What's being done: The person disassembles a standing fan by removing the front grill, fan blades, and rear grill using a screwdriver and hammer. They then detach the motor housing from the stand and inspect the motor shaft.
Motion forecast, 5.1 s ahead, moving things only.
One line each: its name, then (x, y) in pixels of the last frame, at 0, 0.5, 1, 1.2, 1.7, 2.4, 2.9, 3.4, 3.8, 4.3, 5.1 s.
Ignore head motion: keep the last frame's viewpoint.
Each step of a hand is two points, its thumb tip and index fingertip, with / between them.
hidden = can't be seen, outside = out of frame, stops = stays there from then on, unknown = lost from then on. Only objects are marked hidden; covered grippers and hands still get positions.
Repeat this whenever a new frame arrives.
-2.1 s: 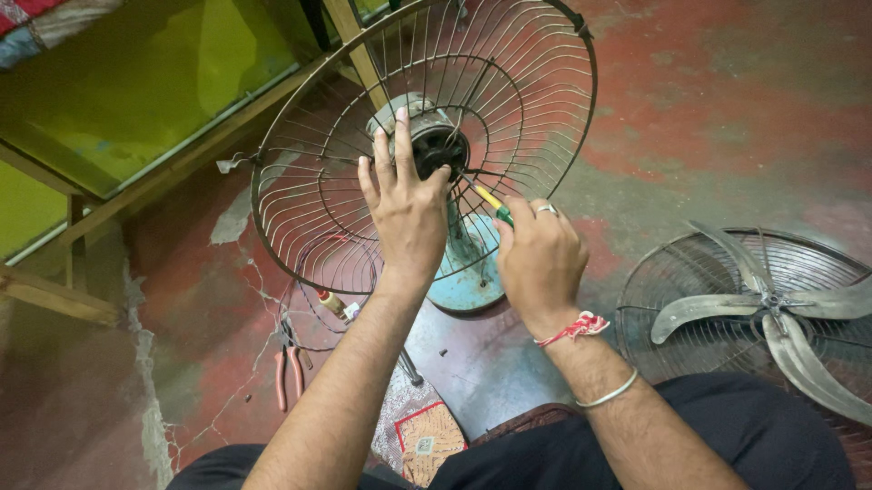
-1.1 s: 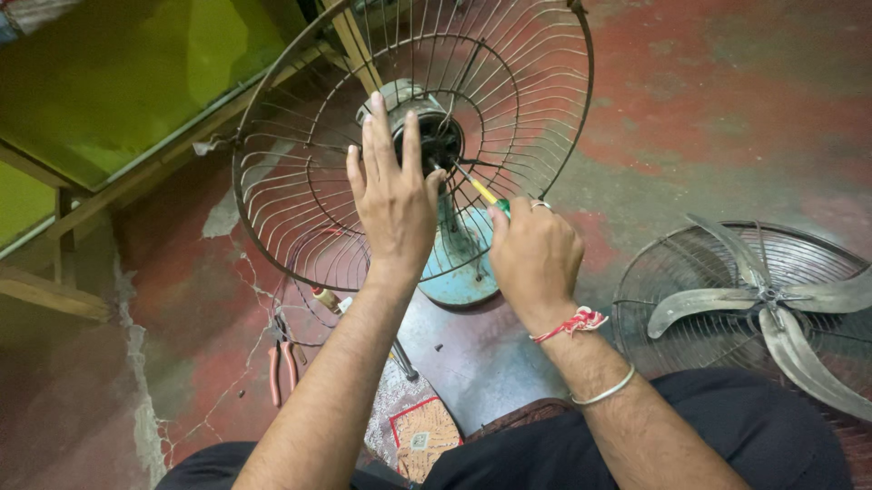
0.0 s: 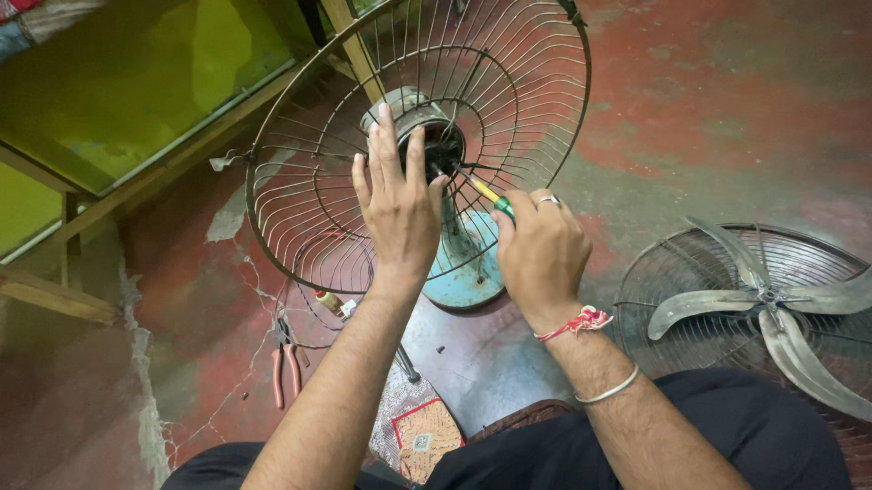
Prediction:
green and yellow screwdriver: (493, 197) (495, 199) (498, 198) (497, 201) (498, 199) (501, 194) (500, 194) (501, 194) (502, 193) (507, 210) (464, 310)
wire rear fan grill: (418, 140) (420, 139) (421, 140) (424, 141) (421, 140) (418, 143) (419, 144) (418, 142) (418, 141) (414, 137) (417, 205)
left hand: (442, 180)/(416, 127) (442, 180)/(418, 130) (443, 181)/(417, 134) (443, 182)/(416, 134) (449, 207)/(447, 204) (449, 172)/(461, 173) (451, 169)/(468, 173) (453, 166)/(468, 169) (452, 166)/(468, 167) (455, 202)/(464, 204) (431, 334)/(425, 334)
right hand: (495, 214)/(508, 203) (494, 212)/(514, 209) (497, 212)/(515, 205) (497, 219)/(517, 199) (494, 213)/(518, 198) (503, 203)/(522, 199) (499, 202)/(524, 195) (504, 206)/(527, 200) (506, 213)/(522, 192) (509, 220)/(528, 208) (468, 316)/(476, 307)

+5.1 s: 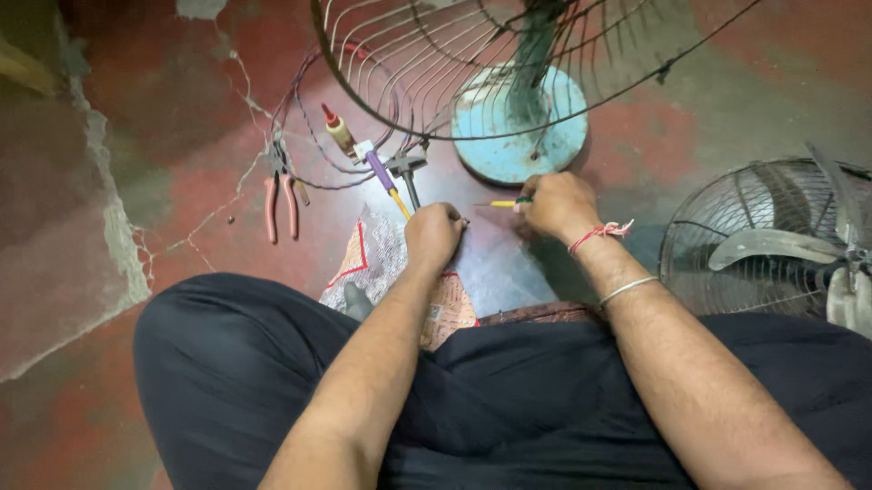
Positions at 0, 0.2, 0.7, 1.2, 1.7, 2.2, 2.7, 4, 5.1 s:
green and yellow screwdriver: (512, 203) (512, 202) (513, 203) (589, 135) (602, 79) (585, 91) (588, 93) (595, 92) (582, 95)
wire rear fan grill: (511, 34) (511, 34) (511, 34) (511, 34) outside outside outside outside outside
small dark screw: (465, 222) (465, 220) (467, 210) (479, 222) (497, 239) stops
left hand: (464, 222)/(455, 221) (466, 220)/(455, 217) (469, 211)/(461, 203) (499, 151)/(493, 140) (544, 36)/outside (536, 37)/outside (533, 18)/outside (537, 22)/outside (533, 21)/outside
right hand: (516, 210)/(526, 202) (516, 209)/(526, 200) (519, 210)/(528, 200) (602, 145)/(613, 127) (618, 100)/(605, 116) (608, 100)/(572, 125) (612, 99)/(575, 127) (603, 105)/(606, 127) (598, 98)/(559, 117)

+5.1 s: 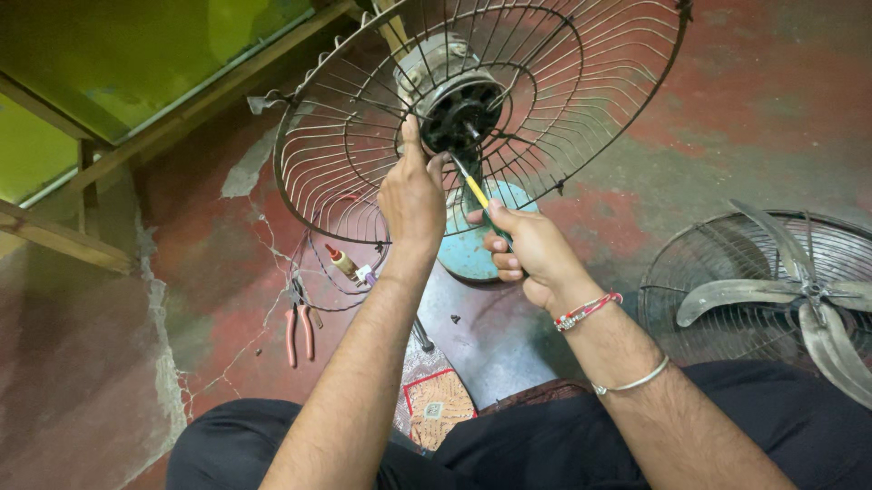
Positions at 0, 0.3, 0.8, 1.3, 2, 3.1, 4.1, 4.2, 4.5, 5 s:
green and yellow screwdriver: (484, 203) (482, 206) (487, 196) (492, 198) (490, 193) stops
right hand: (494, 204)/(473, 220) (493, 204)/(472, 223) (493, 208)/(496, 217) (488, 218)/(507, 212) (485, 210)/(504, 203) (487, 207)/(508, 213) (504, 194)/(522, 211) (502, 195)/(518, 213) stops

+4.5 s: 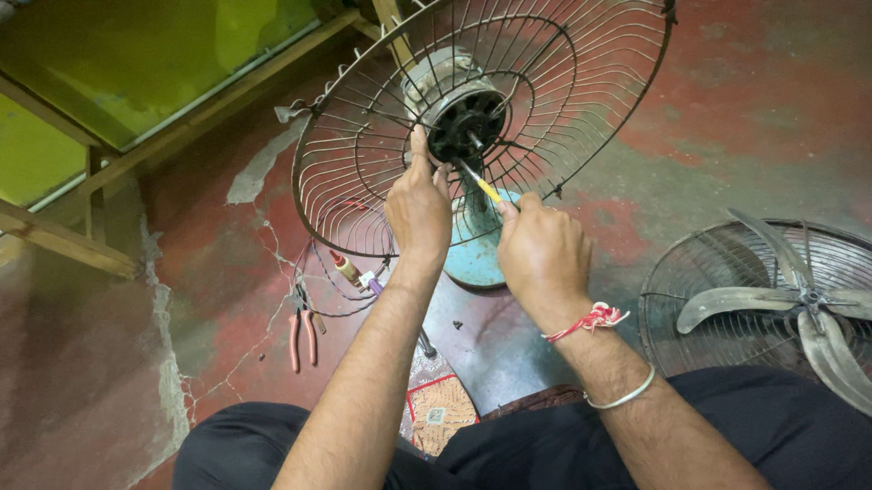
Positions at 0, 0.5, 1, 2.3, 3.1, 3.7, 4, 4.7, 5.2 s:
right hand: (502, 202)/(521, 220) (498, 203)/(517, 219) (489, 214)/(509, 197) (495, 213)/(513, 206) (503, 217)/(518, 206) (494, 217)/(511, 210) (488, 211)/(512, 221) (487, 217)/(506, 220) (486, 213)/(503, 222)

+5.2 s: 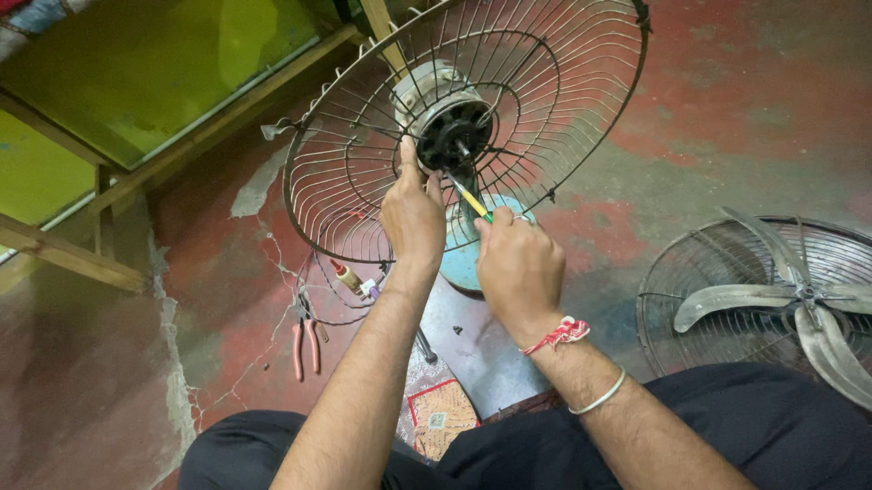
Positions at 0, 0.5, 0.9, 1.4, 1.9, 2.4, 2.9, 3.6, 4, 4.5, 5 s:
green and yellow screwdriver: (481, 211) (489, 207) (489, 203) (482, 219) (485, 217) (483, 210) (482, 212) (479, 213) (480, 212) (490, 137) (432, 116)
wire rear fan grill: (463, 125) (464, 125) (464, 127) (466, 124) (468, 125) (465, 125) (462, 124) (464, 126) (460, 135) (459, 138) (453, 141)
left hand: (436, 176)/(401, 135) (436, 177)/(403, 137) (437, 176)/(403, 136) (436, 175)/(403, 137) (438, 177)/(407, 138) (435, 177)/(403, 136) (435, 177)/(402, 136) (435, 185)/(403, 148) (440, 171)/(451, 185) stops
right hand: (477, 222)/(494, 230) (487, 214)/(511, 221) (487, 220)/(504, 215) (477, 227)/(497, 232) (480, 224)/(502, 234) (479, 227)/(496, 212) (481, 231)/(495, 222) (476, 228)/(490, 215) (484, 224)/(496, 213) (479, 149)/(501, 140) (452, 121)/(460, 111)

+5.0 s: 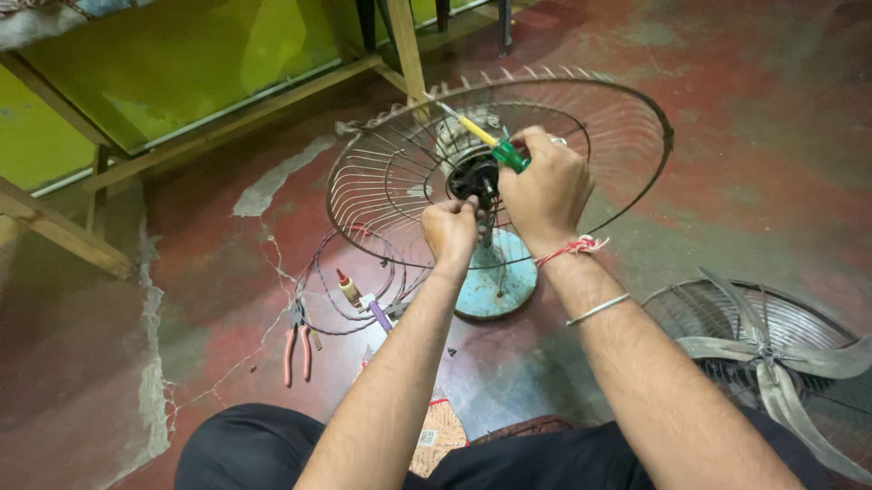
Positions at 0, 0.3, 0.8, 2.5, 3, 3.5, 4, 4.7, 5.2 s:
green and yellow screwdriver: (492, 142) (517, 172) (559, 89) hidden (603, 189) (713, 184) outside (733, 233) (693, 241)
wire rear fan grill: (496, 167) (502, 171) (467, 176) hidden (520, 247) (589, 236) (663, 196) (658, 201) (618, 200)
small dark screw: (476, 203) hidden hidden (455, 326) hidden hidden hidden hidden (448, 327)
left hand: (474, 195)/(479, 210) (476, 197)/(482, 211) (474, 195)/(482, 210) (443, 330)/(441, 331) (447, 313)/(428, 294) (474, 287)/(470, 285) (506, 244)/(532, 264) (565, 224)/(574, 240) (577, 245)/(569, 253)
right hand: (509, 149)/(517, 142) (504, 169)/(500, 171) (549, 75)/(588, 49) unknown

